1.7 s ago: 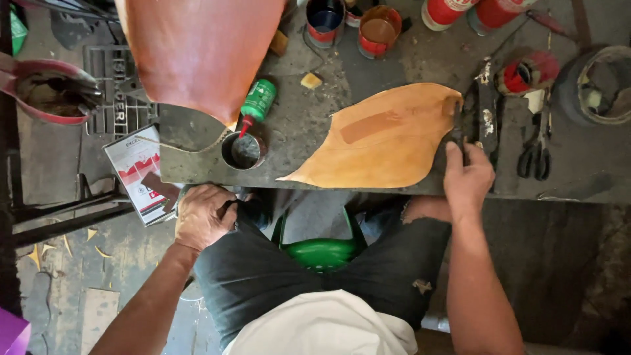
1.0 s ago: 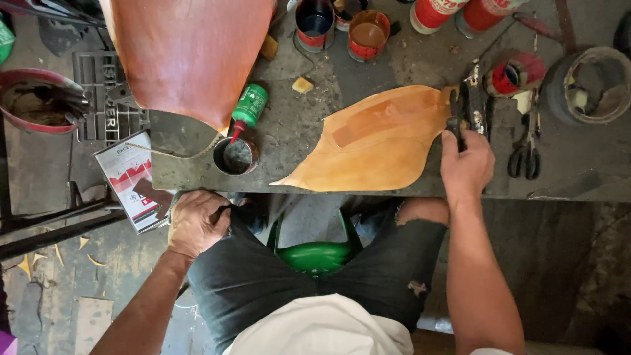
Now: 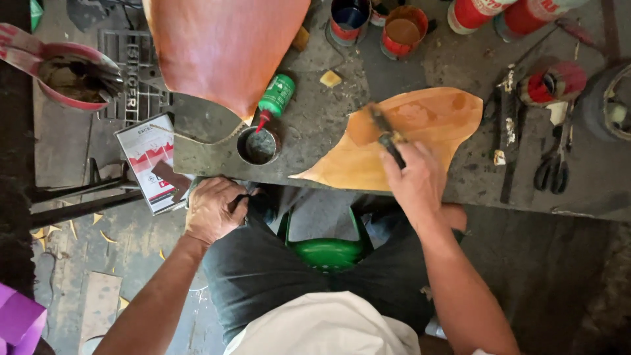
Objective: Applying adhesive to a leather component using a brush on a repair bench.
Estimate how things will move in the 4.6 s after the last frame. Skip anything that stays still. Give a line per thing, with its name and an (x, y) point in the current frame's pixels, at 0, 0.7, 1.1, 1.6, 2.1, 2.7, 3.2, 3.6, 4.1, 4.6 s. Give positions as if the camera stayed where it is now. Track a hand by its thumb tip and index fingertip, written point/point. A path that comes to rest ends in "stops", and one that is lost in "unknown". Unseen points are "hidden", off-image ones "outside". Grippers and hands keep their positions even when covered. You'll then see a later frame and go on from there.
black-handled pliers with sponge applicator: (388, 138) (468, 124) (459, 122) (474, 121) (495, 127) (487, 149) (457, 170) (488, 137) (420, 168) (457, 173)
right hand: (383, 155)/(394, 151) (453, 137)/(469, 139) (449, 133)/(462, 138) (459, 133)/(474, 135) (484, 140)/(497, 143) (477, 163)/(492, 165) (450, 185)/(464, 182) (472, 156)/(488, 155) (411, 184)/(423, 183) (445, 182)/(458, 186)

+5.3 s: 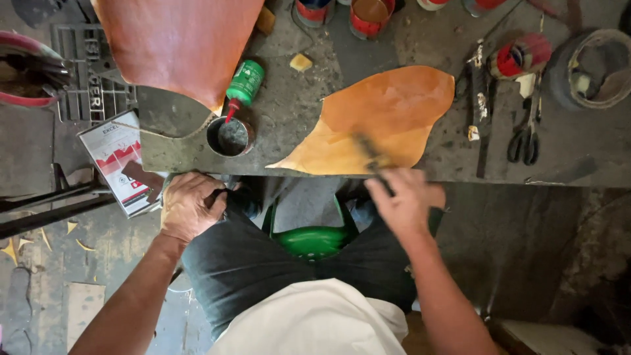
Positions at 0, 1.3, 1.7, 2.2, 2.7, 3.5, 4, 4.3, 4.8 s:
black-handled pliers with sponge applicator: (376, 165) (397, 140) (367, 168) (346, 177) (359, 169) (417, 111) (389, 122) (419, 121) (403, 164)
right hand: (366, 181)/(378, 176) (388, 158)/(402, 157) (357, 185)/(370, 187) (337, 193)/(347, 190) (352, 187)/(366, 181) (406, 123)/(421, 126) (380, 138)/(393, 134) (407, 134)/(419, 137) (391, 181)/(405, 179)

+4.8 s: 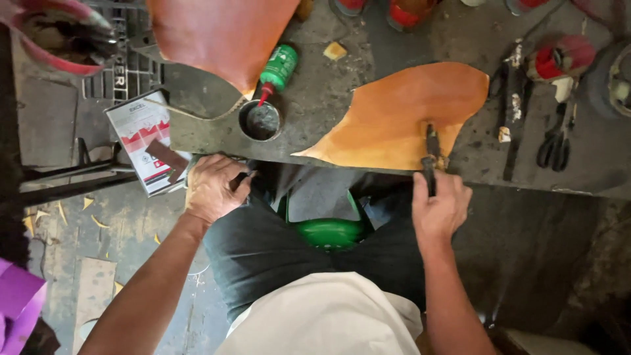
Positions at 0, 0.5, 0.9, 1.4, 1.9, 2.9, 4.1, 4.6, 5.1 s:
black-handled pliers with sponge applicator: (432, 161) (391, 106) (402, 167) (419, 186) (418, 196) (419, 186) (358, 181) (423, 178) (464, 171)
right hand: (418, 177)/(433, 177) (383, 128)/(398, 120) (395, 187)/(406, 182) (408, 201)/(420, 206) (407, 211)/(419, 212) (405, 200)/(414, 202) (354, 200)/(363, 196) (413, 195)/(427, 193) (454, 187)/(467, 187)

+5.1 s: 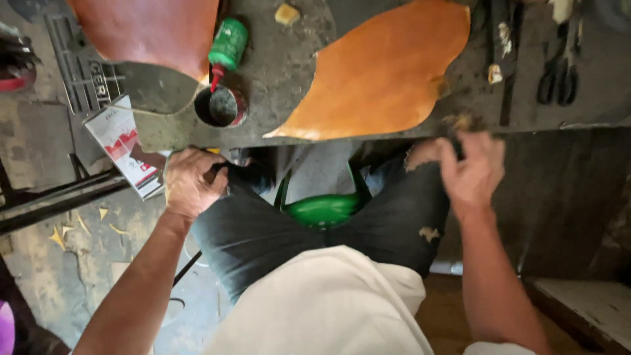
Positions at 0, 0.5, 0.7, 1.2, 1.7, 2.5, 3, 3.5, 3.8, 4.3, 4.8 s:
black-handled pliers with sponge applicator: (452, 123) (464, 109) (432, 161) (438, 132) (432, 120) (333, 172) (459, 99) (461, 109) (439, 149) (398, 157) (348, 163)
right hand: (442, 143)/(457, 140) (454, 131)/(470, 124) (426, 180)/(439, 174) (429, 149)/(443, 147) (423, 139)/(436, 138) (328, 191)/(339, 184) (446, 120)/(463, 118) (452, 130)/(469, 124) (434, 167)/(445, 164) (392, 174)/(402, 171) (344, 183)/(355, 177)

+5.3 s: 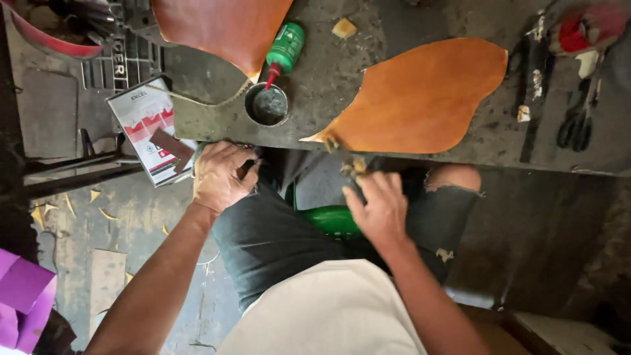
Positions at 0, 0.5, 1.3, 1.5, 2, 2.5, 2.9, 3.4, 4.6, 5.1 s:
black-handled pliers with sponge applicator: (351, 169) (363, 153) (453, 91) (382, 114) (392, 102) (429, 107) (373, 146) (373, 136) (398, 163) (398, 185)
right hand: (345, 190)/(356, 184) (357, 172)/(369, 165) (434, 112)/(452, 113) (374, 134)/(389, 130) (385, 123)/(400, 118) (420, 128)/(436, 126) (368, 168)/(379, 161) (374, 155)/(386, 149) (389, 179)/(405, 177) (390, 201)/(401, 201)

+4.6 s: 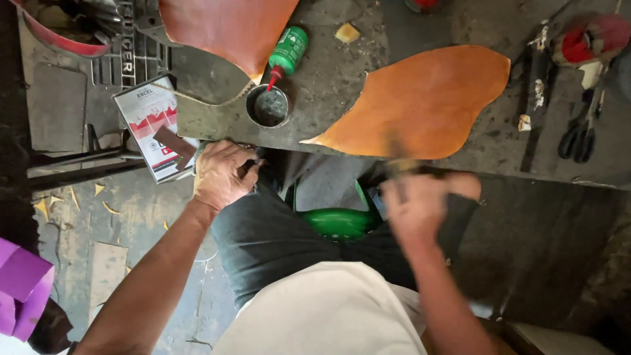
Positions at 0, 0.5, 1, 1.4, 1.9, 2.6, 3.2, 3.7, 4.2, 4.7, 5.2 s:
black-handled pliers with sponge applicator: (398, 168) (398, 190) (371, 184) (434, 179) (474, 154) (459, 181) (459, 184) (461, 186) (462, 185) (458, 191) (460, 184)
right hand: (388, 183)/(405, 181) (389, 206)/(400, 206) (360, 203)/(372, 201) (421, 192)/(433, 198) (458, 170)/(476, 172) (449, 200)/(463, 198) (449, 202)/(465, 199) (449, 204)/(464, 203) (454, 200)/(468, 203) (449, 209)/(462, 210) (449, 203)/(465, 200)

